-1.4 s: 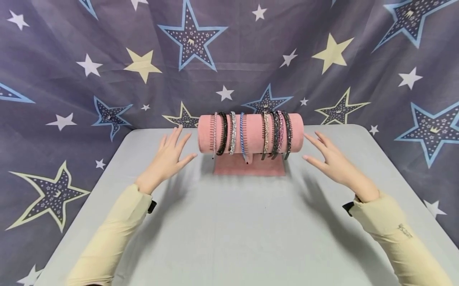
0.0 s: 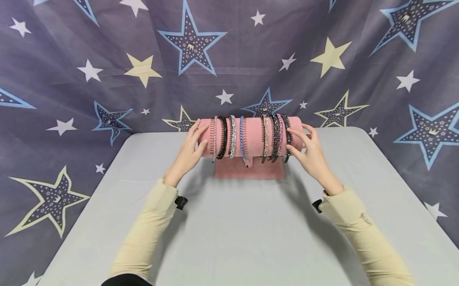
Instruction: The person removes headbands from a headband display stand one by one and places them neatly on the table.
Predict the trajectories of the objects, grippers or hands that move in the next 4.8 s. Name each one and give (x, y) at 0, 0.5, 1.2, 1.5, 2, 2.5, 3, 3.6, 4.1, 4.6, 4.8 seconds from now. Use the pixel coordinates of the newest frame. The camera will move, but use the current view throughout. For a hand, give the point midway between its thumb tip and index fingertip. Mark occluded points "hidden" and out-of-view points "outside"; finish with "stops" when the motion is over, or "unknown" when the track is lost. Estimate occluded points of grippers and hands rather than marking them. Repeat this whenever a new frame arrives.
black toothed headband: (288, 136) (290, 135) (295, 133) (297, 133) (305, 133) (313, 134) (316, 140) (310, 157) (311, 166) stops
right hand: (283, 138) (283, 139) (290, 138) (292, 138) (302, 134) (315, 132) (325, 135) (322, 150) (324, 159) (324, 162) (324, 163)

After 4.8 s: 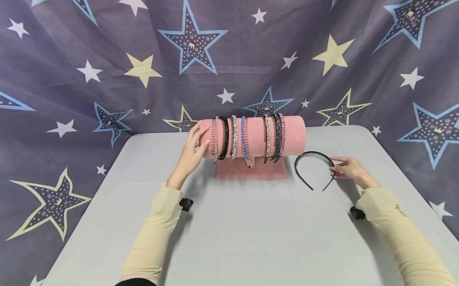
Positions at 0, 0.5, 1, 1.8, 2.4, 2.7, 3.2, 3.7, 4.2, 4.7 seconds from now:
black headband with purple rhinestones: (283, 133) (283, 133) (283, 133) (283, 133) (283, 133) (283, 133) (282, 134) (286, 134) (297, 133) (301, 134)
right hand: (327, 162) (326, 164) (324, 154) (296, 140) (278, 140) (275, 138) (275, 138) (282, 136) (293, 136) (293, 140)

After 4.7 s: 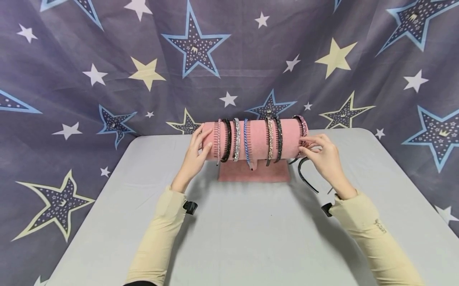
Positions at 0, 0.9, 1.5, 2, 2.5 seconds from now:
black headband with purple rhinestones: (303, 137) (307, 137) (315, 136) (321, 140) (330, 148)
right hand: (295, 143) (302, 142) (315, 139) (329, 139) (345, 144)

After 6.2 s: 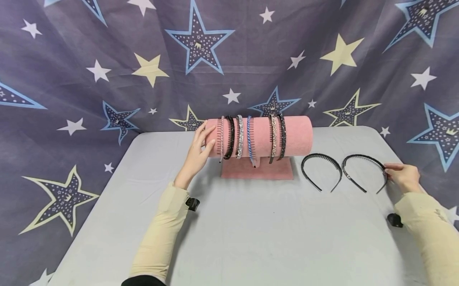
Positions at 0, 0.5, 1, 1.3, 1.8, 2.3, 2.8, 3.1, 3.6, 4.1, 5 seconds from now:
right hand: (376, 168) (379, 165) (370, 157) (358, 151) (336, 144) (319, 144) (301, 146) (291, 146) (279, 145) (277, 141) (278, 141)

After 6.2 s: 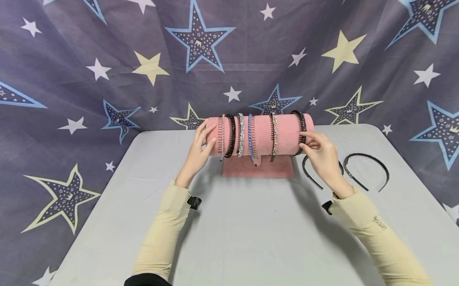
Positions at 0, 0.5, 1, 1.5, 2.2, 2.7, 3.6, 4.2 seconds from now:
black headband with dark rhinestones: (302, 133) (306, 133) (309, 133) (313, 133) (317, 132) (323, 132) (336, 151) (349, 166)
right hand: (296, 138) (300, 138) (303, 138) (310, 137) (318, 133) (329, 132) (353, 144) (367, 158)

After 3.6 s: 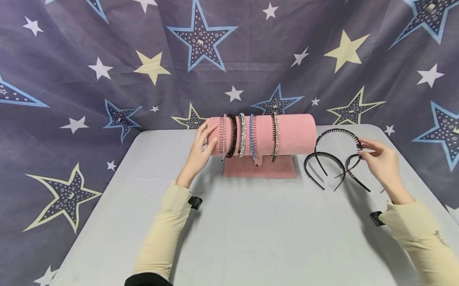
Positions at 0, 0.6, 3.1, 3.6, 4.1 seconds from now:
black headband with dark rhinestones: (338, 152) (351, 167) (377, 215) stops
right hand: (355, 144) (369, 158) (388, 202) (386, 205) (385, 199)

